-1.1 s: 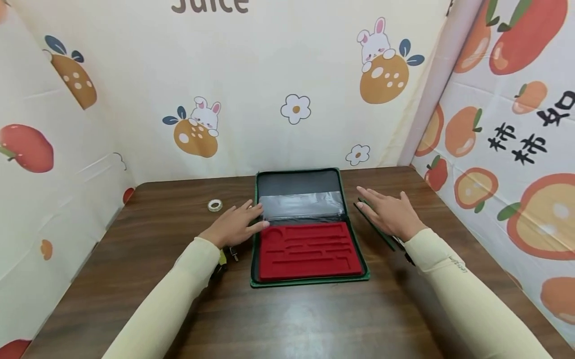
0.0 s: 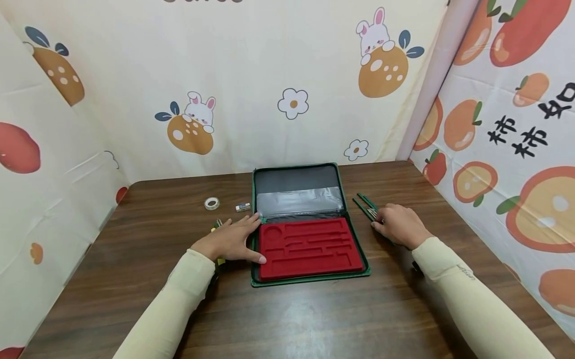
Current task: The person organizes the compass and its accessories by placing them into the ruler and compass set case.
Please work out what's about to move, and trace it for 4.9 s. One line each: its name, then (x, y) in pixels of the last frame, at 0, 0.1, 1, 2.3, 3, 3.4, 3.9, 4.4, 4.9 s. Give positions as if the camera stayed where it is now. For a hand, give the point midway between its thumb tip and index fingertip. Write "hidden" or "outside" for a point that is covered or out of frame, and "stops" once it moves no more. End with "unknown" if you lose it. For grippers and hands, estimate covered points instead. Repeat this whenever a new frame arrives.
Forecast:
green pencil: (370, 217) (370, 217) (357, 209) (311, 248) stops
right hand: (378, 227) (378, 226) (367, 219) (322, 253) (317, 251) (319, 250) (324, 247) (363, 224) (392, 220)

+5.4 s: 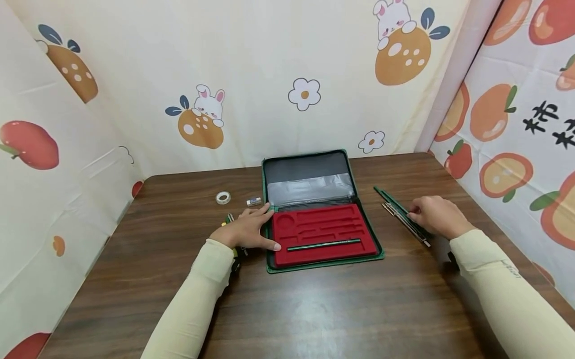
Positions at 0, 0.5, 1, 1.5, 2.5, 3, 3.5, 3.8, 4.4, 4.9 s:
green pencil: (402, 210) (406, 208) (397, 208) (355, 217) (326, 243) stops
right hand: (411, 216) (422, 218) (408, 213) (374, 223) (341, 248) (335, 252) (330, 251) (332, 249) (348, 235) (390, 225)

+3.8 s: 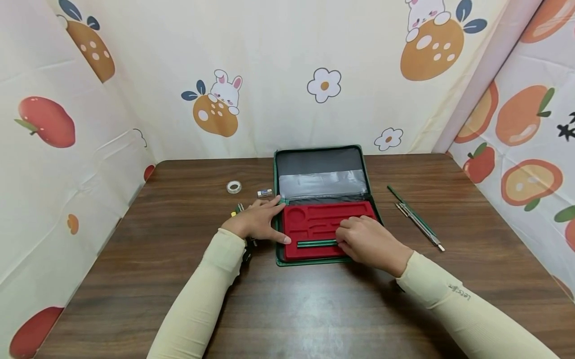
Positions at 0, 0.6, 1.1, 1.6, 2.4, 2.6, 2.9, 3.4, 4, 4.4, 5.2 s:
green pencil: (413, 213) (413, 213) (413, 213) (413, 213) (413, 201) (410, 201) (407, 200) (377, 209) (351, 237) (341, 244) (335, 246)
right hand: (342, 248) (360, 235) (404, 227) (425, 226) (420, 212) (421, 213) (418, 211) (397, 221) (371, 244) (360, 248) (350, 246)

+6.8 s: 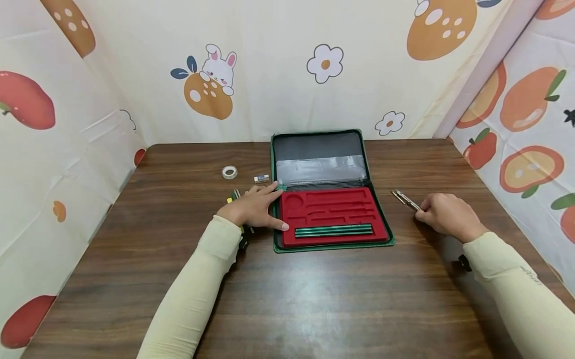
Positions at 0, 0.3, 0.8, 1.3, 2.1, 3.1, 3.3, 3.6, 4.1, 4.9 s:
silver metal compass: (417, 207) (419, 204) (406, 190) (355, 194) (326, 204) (330, 204) (330, 204) (332, 204) stops
right hand: (422, 216) (425, 211) (418, 196) (375, 199) (341, 208) (338, 206) (338, 205) (344, 203) (383, 197) (396, 200)

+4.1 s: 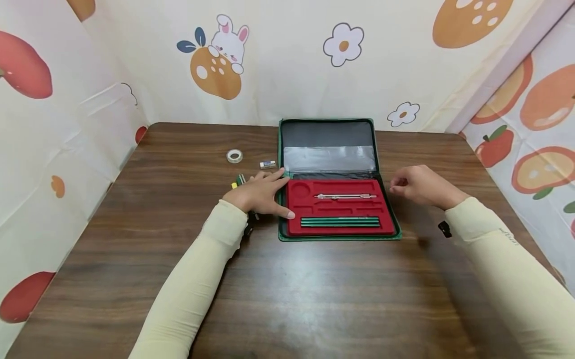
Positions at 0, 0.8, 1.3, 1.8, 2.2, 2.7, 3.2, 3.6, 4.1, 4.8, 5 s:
small metal compass attachment: (405, 192) (405, 192) (402, 190) (403, 191) (391, 190) (369, 200) (363, 209) (362, 210) (361, 211) (366, 211) (366, 211)
right hand: (394, 191) (407, 195) (408, 195) (413, 199) (401, 196) (381, 203) (374, 214) (370, 214) (363, 211) (377, 210) (377, 210)

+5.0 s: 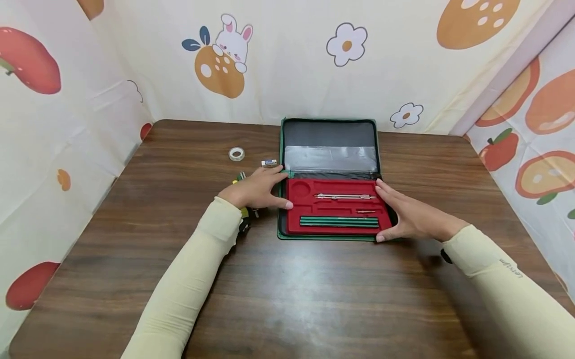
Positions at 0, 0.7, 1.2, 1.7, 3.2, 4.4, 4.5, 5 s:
small white eraser: (269, 163) (269, 163) (273, 164) (279, 157) (308, 207) stops
left hand: (289, 189) (275, 166) (273, 168) (281, 162) (313, 213) (304, 199) (297, 193) (258, 171)

